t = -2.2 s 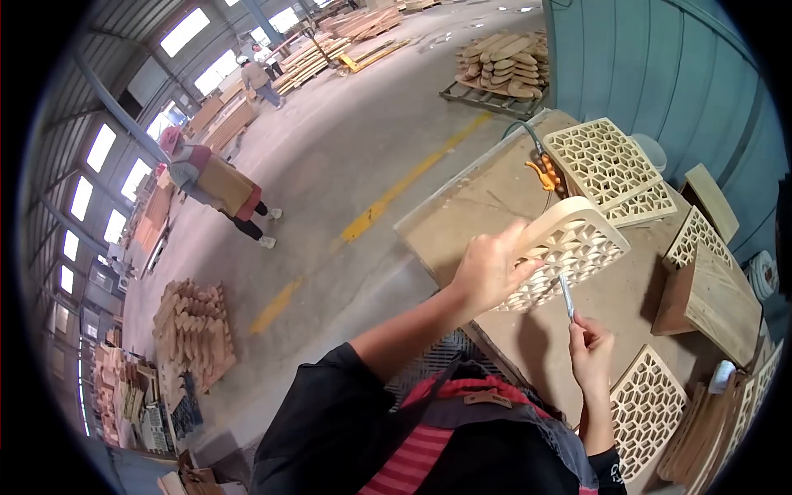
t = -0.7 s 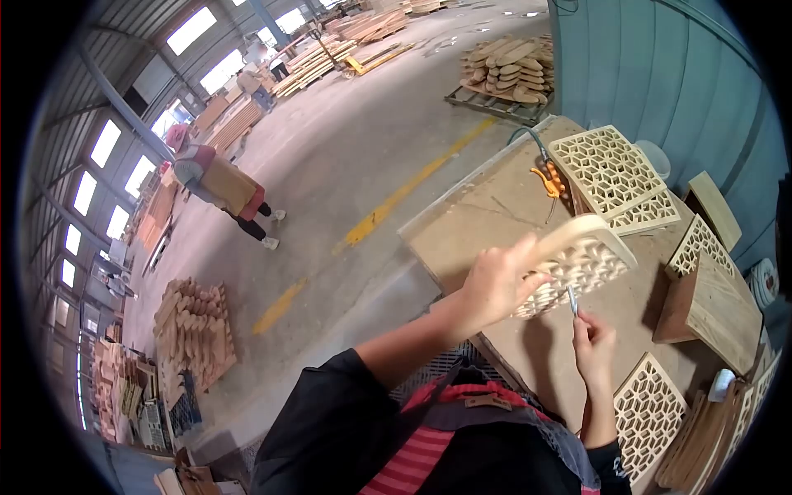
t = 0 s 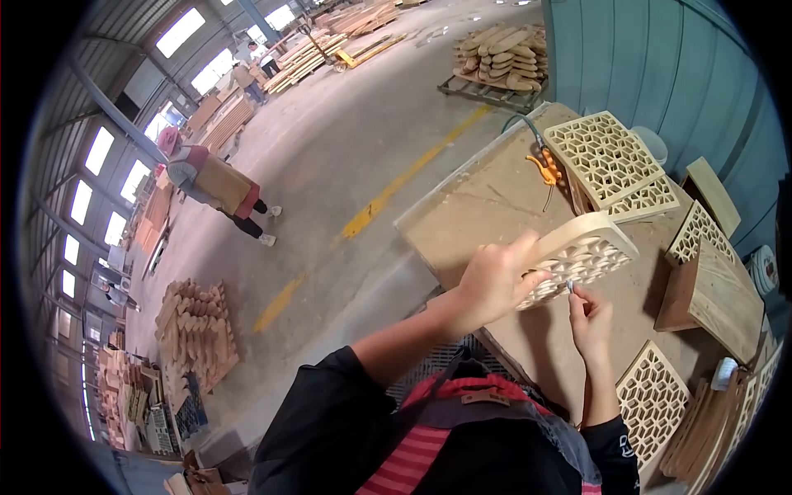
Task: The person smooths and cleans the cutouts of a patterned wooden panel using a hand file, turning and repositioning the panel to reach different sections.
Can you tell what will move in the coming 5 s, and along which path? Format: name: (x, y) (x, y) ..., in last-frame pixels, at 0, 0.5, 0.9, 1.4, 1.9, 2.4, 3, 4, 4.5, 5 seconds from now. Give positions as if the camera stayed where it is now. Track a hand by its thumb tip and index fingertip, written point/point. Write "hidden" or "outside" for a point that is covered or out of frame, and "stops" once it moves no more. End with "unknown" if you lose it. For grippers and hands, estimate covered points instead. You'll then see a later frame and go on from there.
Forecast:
wooden lattice panel with rounded corner: (569, 261) (569, 257) (568, 256) (561, 252) (527, 251) (518, 260) (535, 279) (572, 258) stops
slim blue-white hand file: (572, 290) (567, 287) (568, 285) (566, 291) (552, 302) (567, 320) (566, 322) (578, 272) (579, 266) (583, 276)
left hand: (545, 273)/(531, 244) (538, 268)/(525, 242) (539, 272)/(522, 244) (529, 264)/(510, 238) (492, 248)/(482, 223) (471, 266)/(461, 239) (471, 271)/(467, 251) (574, 252)/(569, 232) stops
right hand: (572, 299)/(571, 289) (569, 302)/(569, 293) (568, 295)/(568, 286) (571, 309)/(570, 299) (563, 343)/(562, 333) (578, 358)/(577, 345) (575, 360)/(579, 346) (579, 302)/(581, 281) (581, 293)/(582, 265) (582, 314)/(581, 293)

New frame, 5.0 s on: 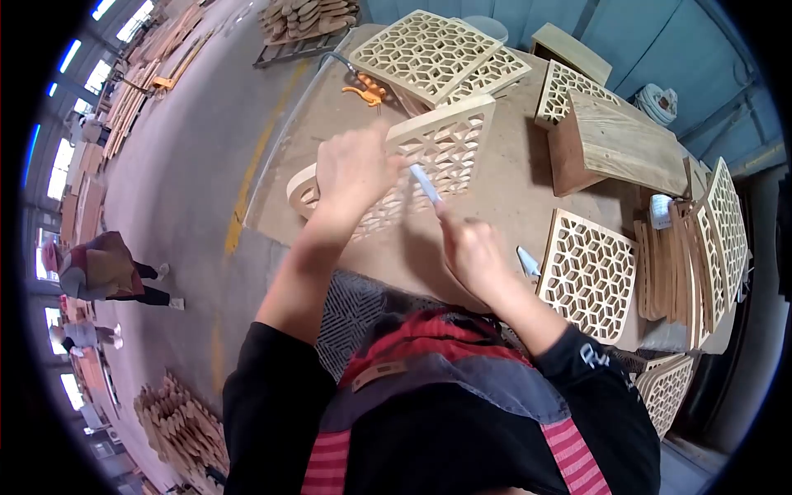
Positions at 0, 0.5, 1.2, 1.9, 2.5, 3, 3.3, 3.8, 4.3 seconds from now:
wooden lattice panel with rounded corner: (398, 171) (400, 172) (390, 169) (387, 186) (390, 174) (396, 172) (394, 174) (386, 172) (397, 163)
left hand: (402, 161)/(381, 144) (404, 164)/(384, 142) (391, 158)/(375, 147) (390, 176)/(387, 161) (394, 160)/(382, 151) (397, 160)/(384, 148) (399, 162)/(385, 150) (386, 158)/(378, 143) (397, 153)/(380, 141)
right hand: (447, 228)/(435, 206) (454, 229)/(446, 218) (456, 226)/(447, 213) (447, 216)/(442, 202) (447, 221)/(437, 205) (433, 201)/(427, 186) (447, 221)/(439, 206) (438, 208)/(431, 195) (441, 204)/(436, 191)

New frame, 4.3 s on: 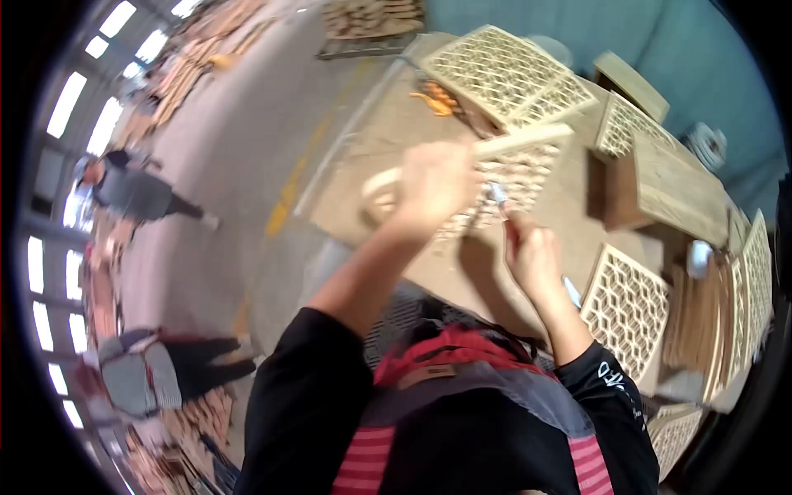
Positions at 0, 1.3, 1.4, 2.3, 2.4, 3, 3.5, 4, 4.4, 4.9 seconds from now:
wooden lattice panel with rounded corner: (476, 183) (486, 183) (485, 183) (468, 179) (467, 177) (463, 173) (464, 180) (464, 180) (463, 175) (461, 170)
slim blue-white hand file: (500, 197) (512, 208) (510, 207) (496, 195) (499, 199) (490, 182) stops
left hand: (478, 173)/(462, 159) (487, 178)/(468, 162) (487, 176)/(468, 160) (473, 163)/(455, 152) (467, 167)/(455, 153) (454, 159)/(452, 150) (471, 165)/(454, 151) (470, 163)/(453, 151) (457, 158)/(453, 148) (459, 153)/(449, 141)
right hand: (511, 229)/(508, 215) (530, 250)/(527, 236) (525, 247)/(523, 232) (515, 231)/(511, 219) (522, 240)/(515, 225) (505, 207)/(498, 191) (501, 197)/(492, 183) (502, 200)/(495, 187) (504, 199)/(498, 186) (514, 213)/(506, 199)

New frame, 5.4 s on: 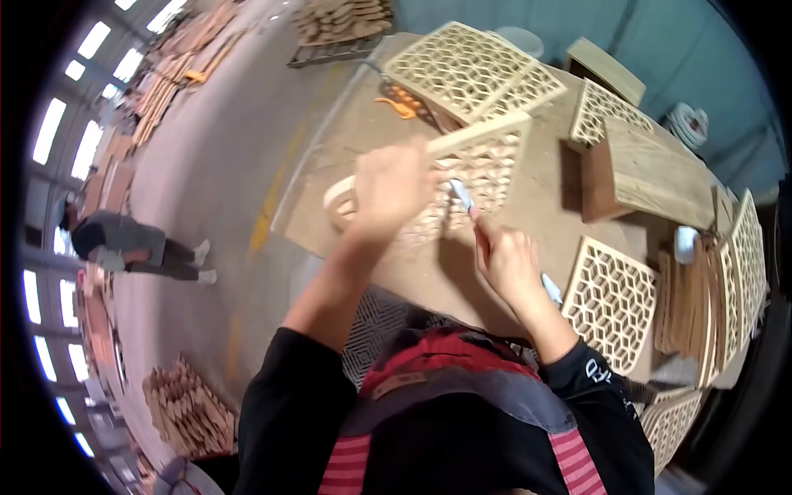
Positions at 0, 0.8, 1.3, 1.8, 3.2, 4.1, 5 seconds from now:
wooden lattice panel with rounded corner: (437, 182) (449, 189) (437, 194) (421, 202) (416, 205) (427, 209) (421, 209)
slim blue-white hand file: (464, 197) (484, 217) (455, 205) (453, 210) (450, 217) (457, 206) (457, 219)
left hand: (437, 174)/(415, 161) (451, 194)/(429, 172) (437, 193)/(423, 174) (419, 186)/(418, 170) (418, 185)/(415, 170) (425, 191)/(422, 172) (421, 182)/(419, 167)
right hand: (483, 232)/(479, 218) (515, 272)/(511, 249) (476, 240)/(465, 221) (476, 244)/(467, 225) (472, 249)/(465, 233) (467, 225)/(461, 208) (475, 251)/(470, 233)

